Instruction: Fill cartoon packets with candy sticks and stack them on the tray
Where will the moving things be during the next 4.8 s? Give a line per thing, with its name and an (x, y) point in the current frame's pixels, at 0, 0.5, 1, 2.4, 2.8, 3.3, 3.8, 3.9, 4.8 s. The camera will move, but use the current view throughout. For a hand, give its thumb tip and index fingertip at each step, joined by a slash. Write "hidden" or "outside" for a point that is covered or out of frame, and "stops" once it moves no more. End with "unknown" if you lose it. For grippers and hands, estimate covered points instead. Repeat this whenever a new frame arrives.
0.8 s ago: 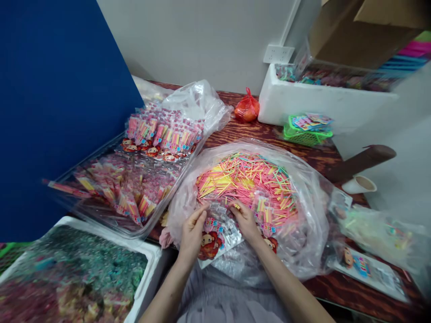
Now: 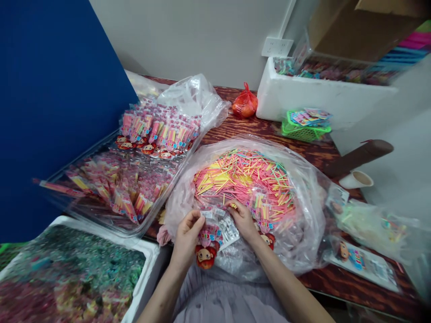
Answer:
cartoon candy packet: (207, 243) (200, 251) (204, 247) (210, 267) (211, 266) (210, 250) (205, 247) (204, 246) (204, 238)
stack of empty cartoon packets: (223, 231) (223, 231) (223, 231) (230, 238) (231, 238) (225, 238) stops
bunch of yellow candy sticks: (233, 205) (233, 206) hidden (238, 201) (241, 209) (244, 209) (236, 213) (236, 213) (233, 209)
left hand: (207, 216)/(204, 218) (200, 217)/(199, 221) (207, 220)/(205, 223) (220, 246)/(219, 257) (221, 247)/(221, 258) (213, 227)/(215, 232) (208, 224)/(211, 226) (207, 223)/(210, 224) (207, 218)/(209, 218)
right hand: (228, 207)/(225, 208) (228, 208)/(225, 208) (234, 194)/(226, 193) (233, 203)/(232, 199) (233, 208)/(229, 206) (236, 208)/(230, 208) (228, 212)/(219, 210) stops

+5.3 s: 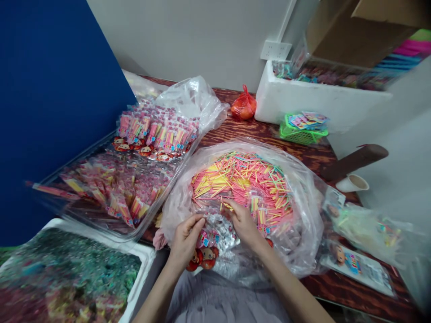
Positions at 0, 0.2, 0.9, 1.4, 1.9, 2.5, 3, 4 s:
cartoon candy packet: (201, 242) (201, 243) (207, 243) (208, 241) (210, 244) (261, 228) (261, 221) (261, 221)
cartoon candy packet: hidden hidden hidden hidden hidden hidden (212, 240) (200, 240)
bunch of yellow candy sticks: (227, 206) (227, 204) (225, 194) (216, 211) (215, 229) (263, 216) stops
left hand: (204, 220)/(207, 220) (204, 221)/(207, 222) (208, 220)/(213, 218) (209, 219)/(212, 214) (211, 222)/(213, 216) (215, 231)/(214, 216) (206, 228)/(206, 205) (197, 221)/(201, 227)
right hand: (228, 210)/(219, 202) (231, 197)/(222, 196) (226, 185)/(222, 187) (218, 207)/(214, 198) (217, 221)/(211, 220) (266, 207)/(263, 209) (224, 212)/(222, 201) (203, 186)/(202, 188)

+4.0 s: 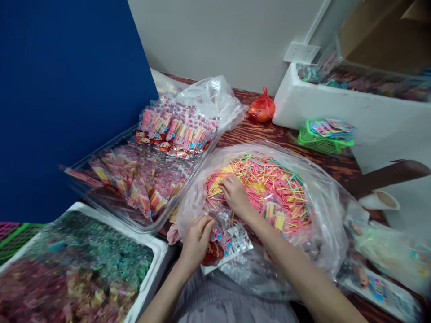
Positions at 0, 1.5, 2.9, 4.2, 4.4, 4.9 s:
cartoon candy packet: (215, 240) (211, 247) (211, 235) (206, 234) (208, 236) (210, 235)
bunch of pink candy sticks: hidden hidden (230, 213) (237, 216) (236, 217) (238, 221)
left hand: (213, 221)/(216, 227) (213, 222)/(215, 230) (210, 219)/(211, 223) (205, 212)/(206, 218) (211, 216)/(212, 221) (210, 217)/(213, 219)
right hand: (220, 186)/(218, 188) (209, 179)/(209, 179) (227, 208)/(224, 212) (232, 213)/(228, 217) (232, 216)/(228, 220) (233, 219)/(227, 223)

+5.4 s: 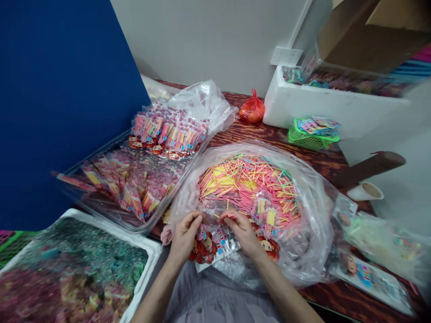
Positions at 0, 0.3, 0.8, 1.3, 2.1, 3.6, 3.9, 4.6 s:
cartoon candy packet: (200, 235) (199, 236) (198, 239) (209, 239) (209, 243) (273, 237) (273, 238) (266, 239)
stack of empty cartoon packets: (218, 245) (218, 245) (218, 245) (218, 245) (218, 245) (231, 239) (232, 239) (219, 243)
bunch of pink candy sticks: (230, 218) (229, 207) (230, 203) (231, 198) (236, 195) (275, 225) (275, 226) (269, 232)
left hand: (202, 217)/(205, 218) (201, 218)/(205, 218) (200, 220)/(204, 220) (211, 219)/(215, 222) (214, 222)/(217, 228) (224, 234)/(226, 225) (223, 234)/(226, 226) (263, 236)/(269, 237)
right hand: (224, 218)/(220, 221) (225, 207)/(220, 209) (230, 188)/(228, 192) (231, 193)/(227, 194) (238, 188)/(235, 190) (280, 214)/(279, 214) (281, 214)/(279, 215) (282, 228)/(277, 226)

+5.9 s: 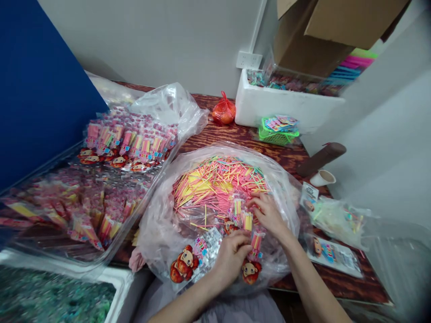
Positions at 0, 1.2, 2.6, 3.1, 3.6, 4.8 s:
cartoon candy packet: (254, 256) (238, 236) (229, 237) stops
cartoon candy packet: (191, 257) (191, 257) (193, 256) (196, 256) (202, 254) (176, 258)
stack of empty cartoon packets: (200, 259) (200, 259) (200, 259) (200, 259) (204, 256) (183, 270)
bunch of pink candy sticks: (257, 242) (243, 221) stops
bunch of pink and yellow candy sticks: hidden hidden hidden (199, 215) (204, 216) (206, 221)
left hand: (251, 246)/(257, 249) (227, 237)/(231, 225) (200, 242)/(200, 239) (199, 241)/(201, 239) (207, 255)/(208, 239) (178, 231)/(180, 236)
right hand: (255, 207)/(248, 208) (243, 209)/(238, 208) (183, 199)/(181, 203) (193, 217)/(191, 221) (197, 218)/(195, 222) (198, 222)/(193, 226)

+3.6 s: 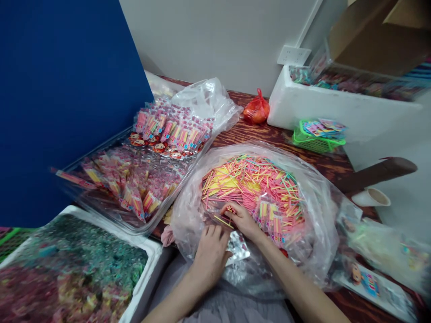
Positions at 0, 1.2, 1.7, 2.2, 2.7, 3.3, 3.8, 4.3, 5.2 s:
cartoon candy packet: (228, 246) (206, 243) (199, 233) (202, 238) (207, 245) (209, 249) (217, 235) (274, 249) (275, 253)
stack of empty cartoon packets: (236, 248) (218, 255) (218, 255) (218, 255) (218, 255) (218, 255) (218, 255) (229, 248) (226, 244)
bunch of pink and yellow candy sticks: (230, 210) (234, 215) (231, 217) (231, 220) (225, 199) (221, 209) (219, 224) (274, 235) (270, 235)
left hand: (229, 248)/(232, 233) (207, 219)/(207, 224) (198, 217)/(199, 218) (202, 220)/(202, 223) (209, 223)/(214, 228) (212, 225)/(216, 232) (217, 219)/(221, 212) (226, 243)/(227, 228) (223, 238)/(222, 233)
right hand: (224, 211)/(221, 214) (225, 215)/(220, 217) (224, 217)/(219, 220) (223, 218)/(219, 222) (230, 192)/(226, 193) (224, 201)/(221, 206) (227, 217)/(219, 215) (276, 220)/(277, 225) (204, 182)/(204, 182)

